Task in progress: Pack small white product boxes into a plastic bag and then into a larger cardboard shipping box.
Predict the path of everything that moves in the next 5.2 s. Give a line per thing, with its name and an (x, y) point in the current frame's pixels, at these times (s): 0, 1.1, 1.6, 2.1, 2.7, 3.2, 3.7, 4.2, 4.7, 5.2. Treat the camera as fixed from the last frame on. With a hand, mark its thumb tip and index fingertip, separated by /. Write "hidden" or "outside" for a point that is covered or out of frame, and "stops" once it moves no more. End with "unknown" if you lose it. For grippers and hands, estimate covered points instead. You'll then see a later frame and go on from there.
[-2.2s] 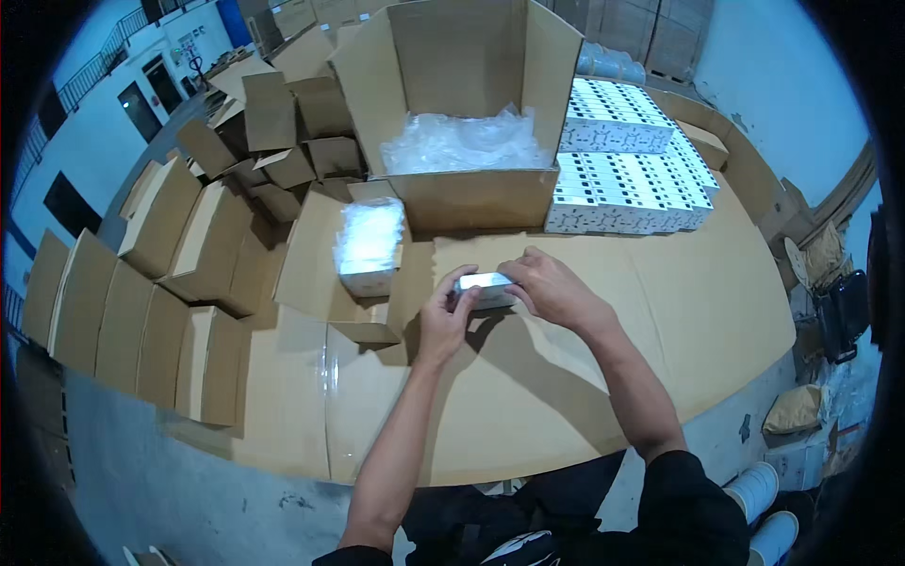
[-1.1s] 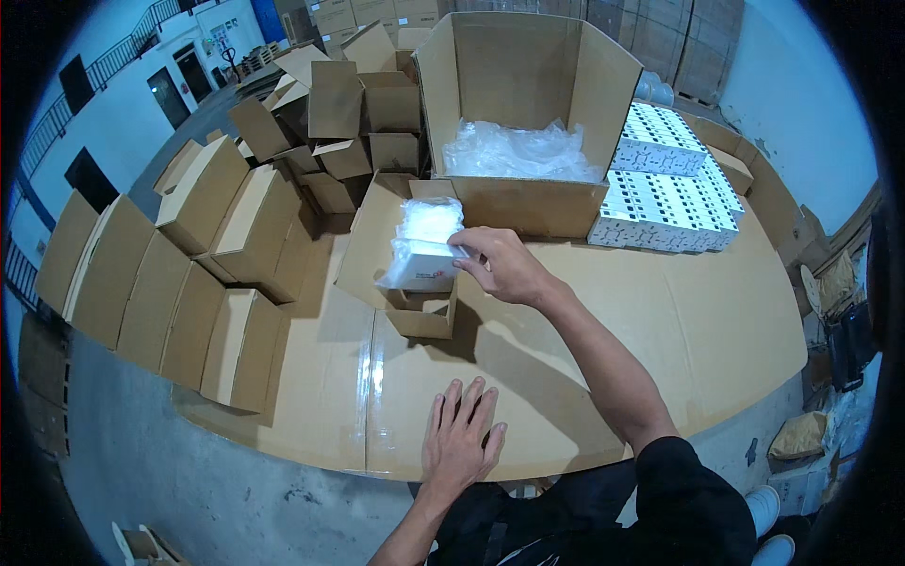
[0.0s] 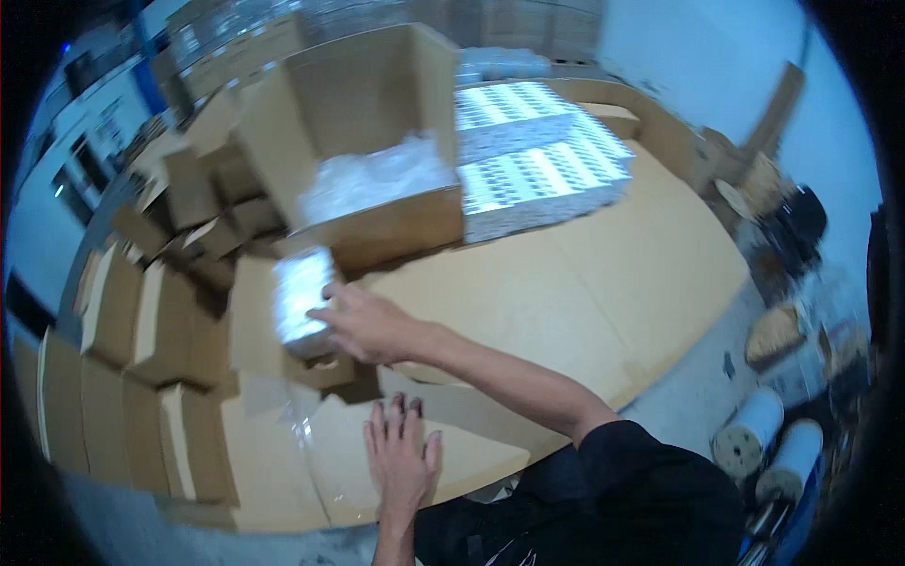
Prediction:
small white box with red logo: hidden (629, 168) (628, 170) (656, 197) (508, 268) (428, 275) stops
left hand: (437, 438)/(418, 406) (444, 320)/(442, 293) (453, 308)/(449, 289) (444, 315)/(442, 291) (440, 317)/(432, 300) (410, 301)/(404, 291) (410, 309)/(398, 289) (413, 304)/(384, 285) (386, 167)/(379, 160) (406, 176)/(384, 167)
right hand: (333, 338)/(316, 316) (630, 180)/(625, 160) (626, 183)/(625, 164) (656, 205)/(658, 193) (515, 277)/(513, 259) (453, 292)/(449, 280) (453, 292)/(457, 270) (477, 300)/(473, 269) (481, 302)/(475, 280) (476, 309)/(473, 287)

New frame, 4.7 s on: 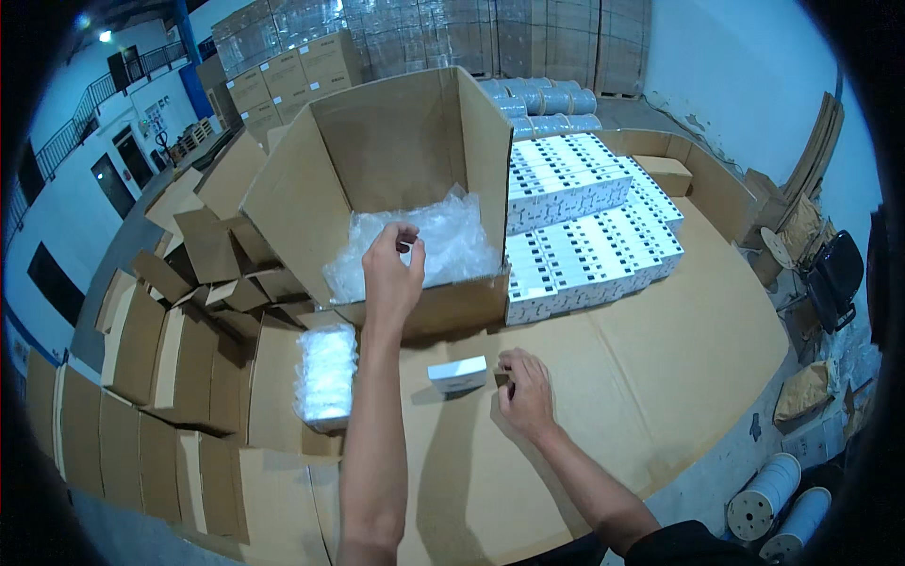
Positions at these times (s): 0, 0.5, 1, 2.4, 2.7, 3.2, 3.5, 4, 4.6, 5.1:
clear plastic bag: hidden hidden (428, 236) (408, 275) (459, 414) (449, 425) (455, 421) (464, 427) (456, 426) (478, 462)
left hand: (417, 242)/(410, 232) (442, 235)/(420, 221) (435, 238)/(421, 215) (380, 256)/(383, 249) (427, 404)/(425, 404) (424, 405)/(422, 402) (411, 404)/(416, 412) (416, 410)/(420, 409) (401, 407)/(408, 406) (451, 421)/(450, 422)
right hand: (510, 385)/(506, 363) (504, 392)/(503, 370) (502, 394)/(500, 372) (515, 373)/(513, 361) (517, 375)/(505, 374) (475, 413)/(478, 395) (495, 401)/(494, 409) (507, 384)/(499, 391) (505, 394)/(510, 403) (491, 427)/(492, 406)

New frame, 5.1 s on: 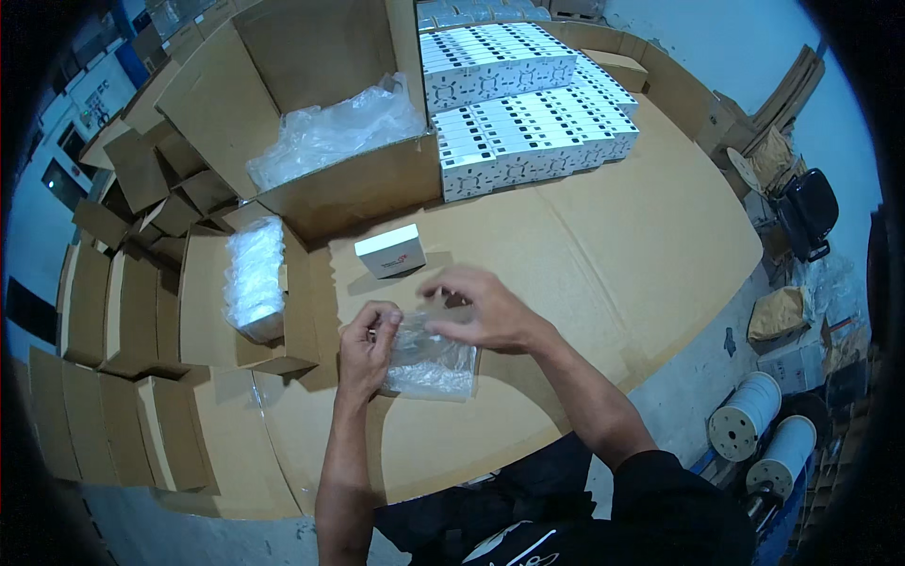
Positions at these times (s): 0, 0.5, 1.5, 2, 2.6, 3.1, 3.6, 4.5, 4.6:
clear plastic bag: (428, 357) (401, 298) (412, 303) (401, 305) (395, 305) (414, 320) (418, 312) (404, 301) (403, 302)
left hand: (393, 310)/(393, 313) (383, 305)/(389, 307) (421, 320)/(407, 310) (418, 316)/(403, 302) (405, 313)/(387, 300) (431, 341)/(410, 308) (427, 342)/(405, 303) (417, 336)/(386, 299) (417, 337)/(386, 298)
right hand: (435, 310)/(434, 286) (438, 278)/(440, 285) (474, 223)/(465, 227) (406, 294)/(396, 263) (416, 299)/(416, 288) (418, 293)/(411, 285) (417, 292)/(414, 280) (436, 236)/(426, 213) (432, 245)/(422, 220)

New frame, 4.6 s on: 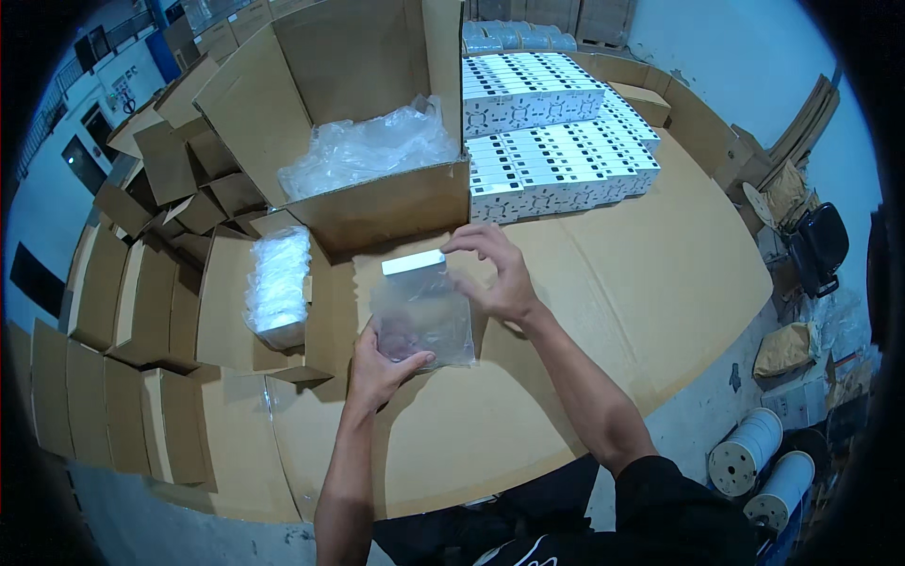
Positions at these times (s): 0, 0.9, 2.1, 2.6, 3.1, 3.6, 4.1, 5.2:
small white box with red logo: (416, 270) (416, 270) (425, 234) (419, 231) (419, 263) (420, 291) (411, 266) (410, 285)
clear plastic bag: (423, 321) (419, 346) (427, 319) (425, 320) (425, 324) (426, 328) (414, 298) (409, 279)
left hand: (434, 357)/(406, 317) (438, 359)/(410, 316) (434, 347)/(412, 297) (432, 346)/(411, 296) (430, 344)/(408, 297) (429, 333)/(412, 295) (401, 282)/(398, 274) (370, 269)/(377, 249)
right hand: (457, 268)/(448, 243) (423, 334)/(390, 316) (451, 242)/(458, 223) (455, 233)/(463, 230) (450, 247)/(459, 242) (440, 262)/(449, 256) (431, 270)/(429, 264) (443, 251)/(428, 244)

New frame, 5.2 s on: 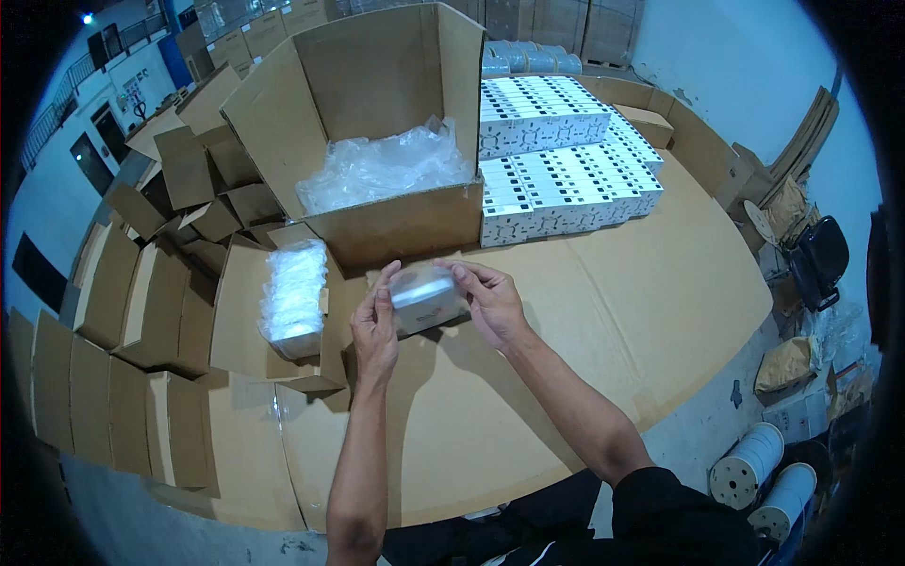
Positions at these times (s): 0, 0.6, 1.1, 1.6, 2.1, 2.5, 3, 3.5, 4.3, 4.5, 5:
small white box with red logo: (426, 301) (433, 309) (432, 310) (432, 307) (438, 307) (431, 308) (422, 314) (352, 300) (281, 351) stops
clear plastic bag: (424, 296) (430, 306) (430, 307) (431, 304) (437, 306) (431, 308) (422, 314) (349, 300) (279, 351) stops
left hand: (388, 284)/(394, 265) (413, 304)/(414, 300) (406, 295)/(396, 305) (406, 294)/(394, 302) (411, 301)/(406, 286) (421, 309)/(412, 290) (431, 315)/(418, 292) (416, 461)/(395, 429) (401, 484)/(394, 465) stops
right hand: (458, 270)/(443, 263) (448, 301)/(441, 295) (448, 298)/(456, 297) (455, 314)/(442, 297) (451, 306)/(443, 286) (450, 307)/(442, 287) (455, 308)/(444, 290) (403, 297)/(397, 275) (325, 334)/(316, 311) (325, 329)/(318, 309) (327, 342)/(310, 333)

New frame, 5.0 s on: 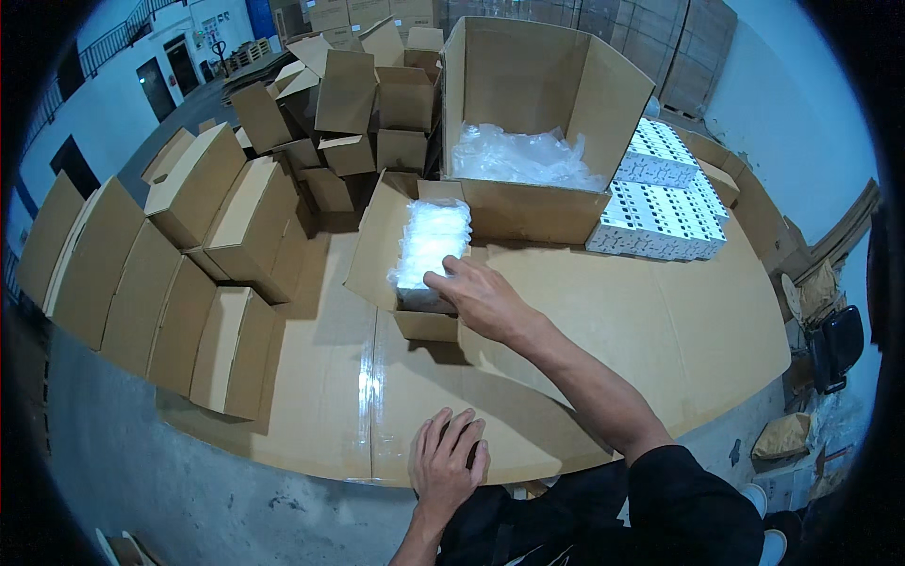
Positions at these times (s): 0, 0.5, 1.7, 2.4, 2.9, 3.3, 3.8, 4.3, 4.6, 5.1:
small white box with red logo: hidden hidden (723, 227) (710, 230) (736, 228) (691, 256) (552, 285) (541, 259) (541, 267) (540, 269)
left hand: (479, 446)/(479, 425) (486, 446)/(486, 416) (571, 312)/(579, 291) (571, 310)/(579, 290) (575, 308)/(581, 290) (579, 322)/(582, 305) (520, 288)/(520, 276) (528, 271)/(514, 245) stops
right hand: (451, 295)/(437, 282) (449, 305)/(439, 277) (727, 233)/(724, 217) (710, 236)/(712, 223) (740, 240)/(743, 229) (695, 266)/(702, 252) (570, 294)/(571, 275) (561, 282)/(567, 269) (561, 284)/(572, 267) (568, 291)/(570, 265)

